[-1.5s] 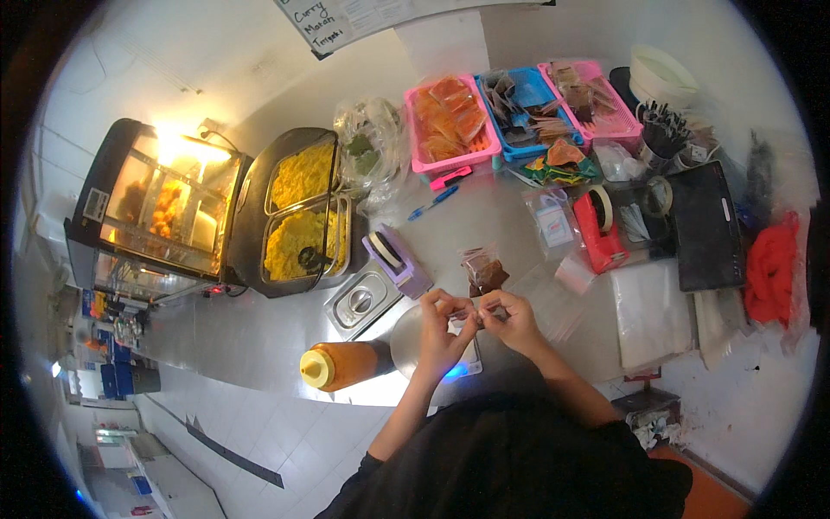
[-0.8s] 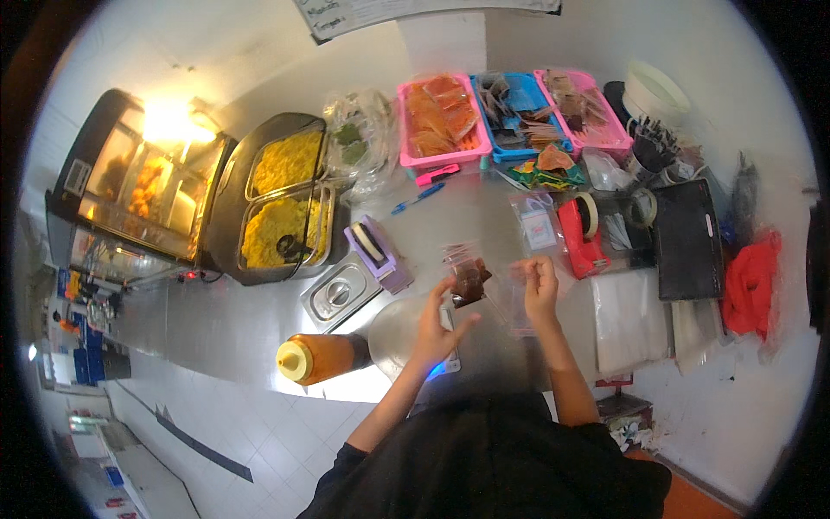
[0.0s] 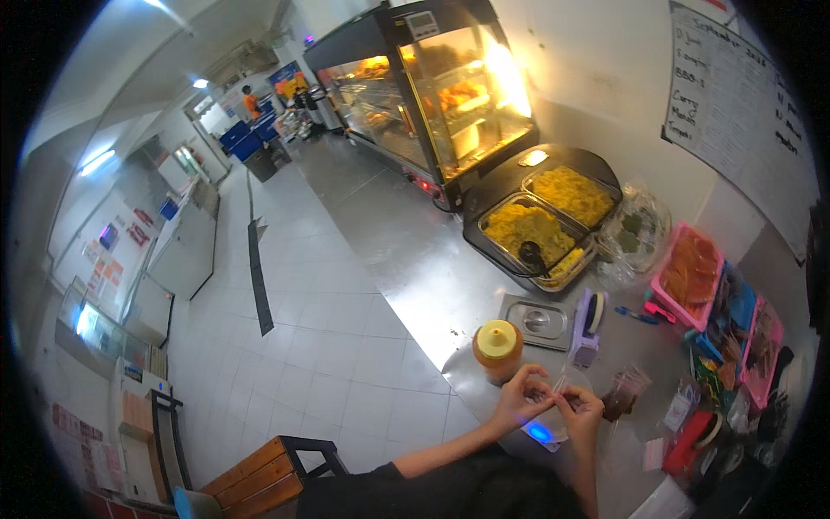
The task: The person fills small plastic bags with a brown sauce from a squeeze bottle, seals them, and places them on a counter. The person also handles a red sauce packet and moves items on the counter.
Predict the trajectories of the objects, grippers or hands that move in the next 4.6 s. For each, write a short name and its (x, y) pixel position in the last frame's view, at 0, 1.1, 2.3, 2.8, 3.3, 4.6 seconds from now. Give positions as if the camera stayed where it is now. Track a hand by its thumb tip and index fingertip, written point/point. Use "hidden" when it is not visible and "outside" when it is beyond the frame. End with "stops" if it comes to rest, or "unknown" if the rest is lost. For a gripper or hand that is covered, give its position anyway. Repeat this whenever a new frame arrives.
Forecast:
squeeze bottle of brown sauce with yellow cap: (498, 352) (498, 352) (466, 420) (466, 426) (469, 426) (487, 353)
small clear zip bag: (559, 389) (560, 385) (528, 411) (519, 415) (519, 414) (522, 395)
left hand: (554, 399)/(546, 372) (551, 401)/(557, 383) (453, 436)/(458, 410) (455, 440)/(445, 429) (455, 439)/(447, 426) (499, 399)/(482, 380)
right hand: (557, 398)/(561, 392) (554, 410)/(564, 383) (524, 425)/(529, 392) (513, 429)/(514, 396) (515, 426)/(513, 395) (540, 403)/(553, 377)

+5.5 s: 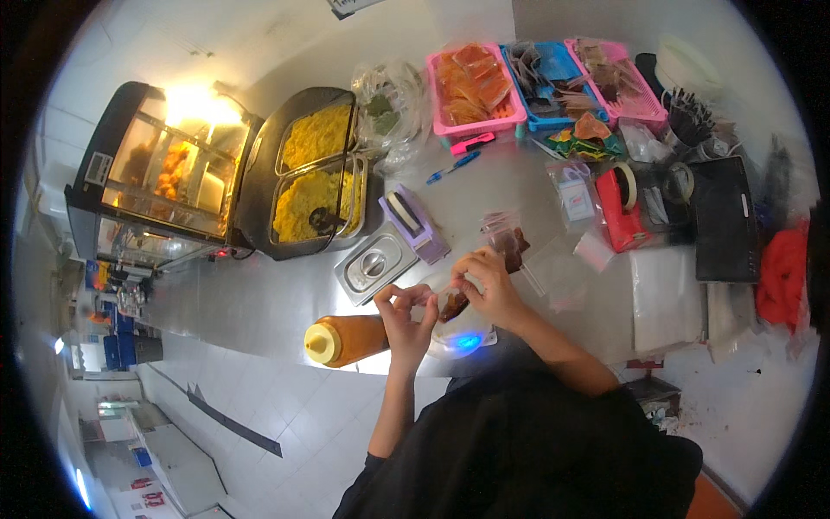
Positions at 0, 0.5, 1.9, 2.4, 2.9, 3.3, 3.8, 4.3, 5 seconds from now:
squeeze bottle of brown sauce with yellow cap: (346, 339) (346, 339) (346, 339) (346, 339) (346, 339) (346, 339) (346, 339) (344, 326) (399, 394)
small clear zip bag: (447, 302) (505, 258) hidden hidden hidden hidden hidden hidden hidden
small clear zip bag: hidden hidden (485, 301) (441, 370) (451, 361) (450, 339) (462, 309) (475, 299) (442, 327)
left hand: (437, 298)/(406, 292) (465, 282)/(430, 248) (469, 300)/(442, 277) (431, 381)/(416, 378) (444, 360)/(441, 356) (441, 342)/(431, 336) (399, 346)/(358, 371) (370, 335)/(331, 315) (414, 406)/(404, 375)
right hand: (453, 284)/(459, 279) (504, 236)/(505, 234) (496, 266)/(491, 274) (440, 364)/(432, 357) (451, 361)/(429, 363) (452, 335)/(433, 326) (469, 321)/(443, 286) (477, 315)/(472, 275) (454, 345)/(427, 294)

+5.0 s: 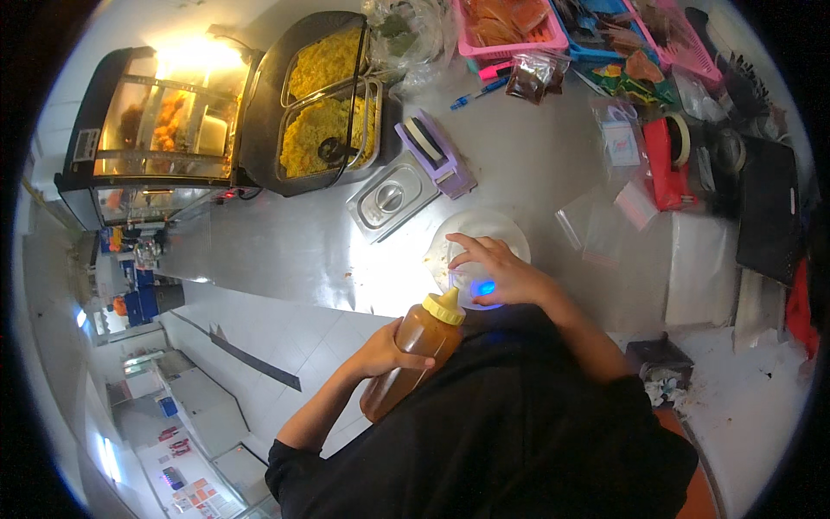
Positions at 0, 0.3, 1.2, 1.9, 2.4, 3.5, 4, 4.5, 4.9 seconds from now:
squeeze bottle of brown sauce with yellow cap: (415, 350) (415, 355) (415, 349) (362, 281) stops
small clear zip bag: (466, 276) (470, 283) (463, 281) (438, 287) (450, 269) (450, 244) (457, 227) (494, 207) hidden
left hand: (430, 364)/(422, 326) (431, 363)/(424, 339) (425, 360)/(420, 338) (387, 289)/(342, 268) (460, 305)/(430, 275) (432, 251)/(417, 242) (442, 230)/(406, 223) (480, 211)/(448, 184) (469, 231)/(452, 208)
right hand: (478, 297)/(451, 239) (476, 301)/(441, 245) (475, 292)/(442, 241) (452, 309)/(411, 253) (500, 222)/(501, 191) (458, 231)/(451, 207) (471, 213)/(495, 178) (499, 180)/(525, 145) (560, 126)/(566, 105)

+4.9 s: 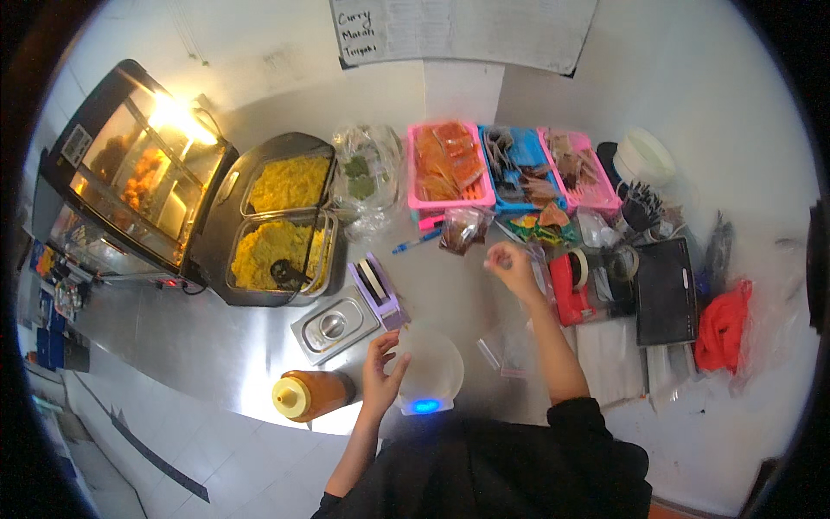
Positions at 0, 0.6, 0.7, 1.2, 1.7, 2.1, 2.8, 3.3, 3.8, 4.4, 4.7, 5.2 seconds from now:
squeeze bottle of brown sauce with yellow cap: (311, 394) (311, 394) (311, 394) (311, 394) (311, 394) (311, 394) (306, 384) (355, 428) (363, 446) (364, 444) (363, 447) (342, 419)
small clear zip bag: (499, 346) (456, 337) (443, 343) (420, 361) (412, 362) (402, 369) (411, 374) (402, 384) (396, 398) stops
left hand: (408, 356)/(394, 338) (448, 354)/(439, 335) (444, 354)/(439, 338) (420, 372)/(412, 362) (416, 369)/(406, 373) (405, 371)/(400, 361) (294, 396)/(283, 372) (368, 447)/(344, 405) (372, 456)/(360, 447) (370, 453)/(362, 441) (367, 456)/(360, 445) (358, 435)/(320, 396)
right hand: (483, 269)/(489, 251) (468, 333)/(471, 328) (456, 339)/(461, 332) (428, 365)/(427, 356) (423, 368)/(415, 356) (412, 386)/(405, 362) (414, 396)/(406, 357) (411, 401)/(396, 370) (408, 413)/(380, 388) (405, 412)/(380, 385) (407, 413)/(381, 385) (404, 415)/(373, 368)

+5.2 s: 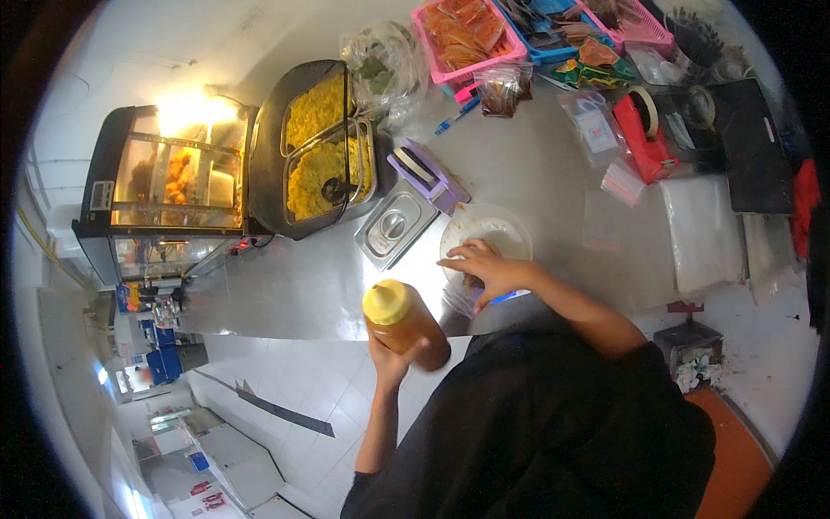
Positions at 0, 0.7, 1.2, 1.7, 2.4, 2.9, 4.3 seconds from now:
squeeze bottle of brown sauce with yellow cap: (406, 326) (377, 312) stops
small clear zip bag: (464, 291) (456, 283) (472, 253) (482, 249) hidden hidden hidden
small clear zip bag: (602, 221) (602, 221) (602, 221) (602, 221) (605, 229) (520, 220) (455, 256)
left hand: (428, 340)/(386, 306) (466, 303)/(428, 291) (452, 254)/(424, 249) (476, 239)/(444, 229) (474, 251)/(462, 233) (518, 231)/(505, 211) (471, 266)/(460, 251)
right hand: (480, 310)/(438, 263) (468, 303)/(430, 245) (487, 237)/(507, 197) (492, 238)/(503, 203) (597, 230)/(595, 217) (536, 219)/(539, 215) (481, 267)/(453, 238)

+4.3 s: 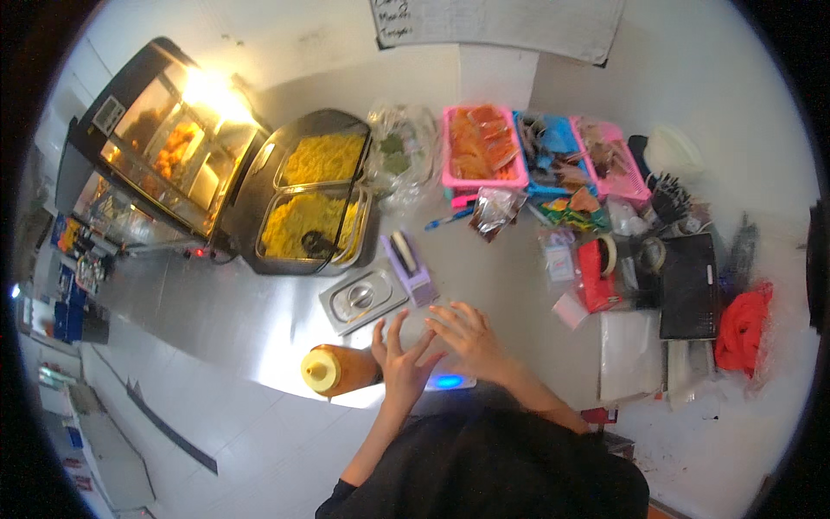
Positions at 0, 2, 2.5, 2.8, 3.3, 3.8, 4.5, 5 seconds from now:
squeeze bottle of brown sauce with yellow cap: (340, 370) (389, 420) (388, 409) (351, 366) (340, 358) stops
small clear zip bag: (434, 340) (426, 376) (427, 360) (414, 362) (417, 363) (429, 333) (466, 281) (478, 247)
left hand: (435, 352)/(432, 336) (391, 437)/(383, 425) (387, 432)/(374, 397) (371, 380)/(331, 352) (390, 396)/(362, 388) (413, 342)/(392, 329) (455, 281)/(430, 252) (415, 297)/(403, 281)
right hand: (445, 354)/(432, 324) (435, 387)/(413, 362) (430, 380)/(415, 350) (420, 385)/(404, 348) (434, 361)/(412, 326) (440, 329)/(438, 326) (471, 263)/(472, 253) (507, 157)/(504, 156)

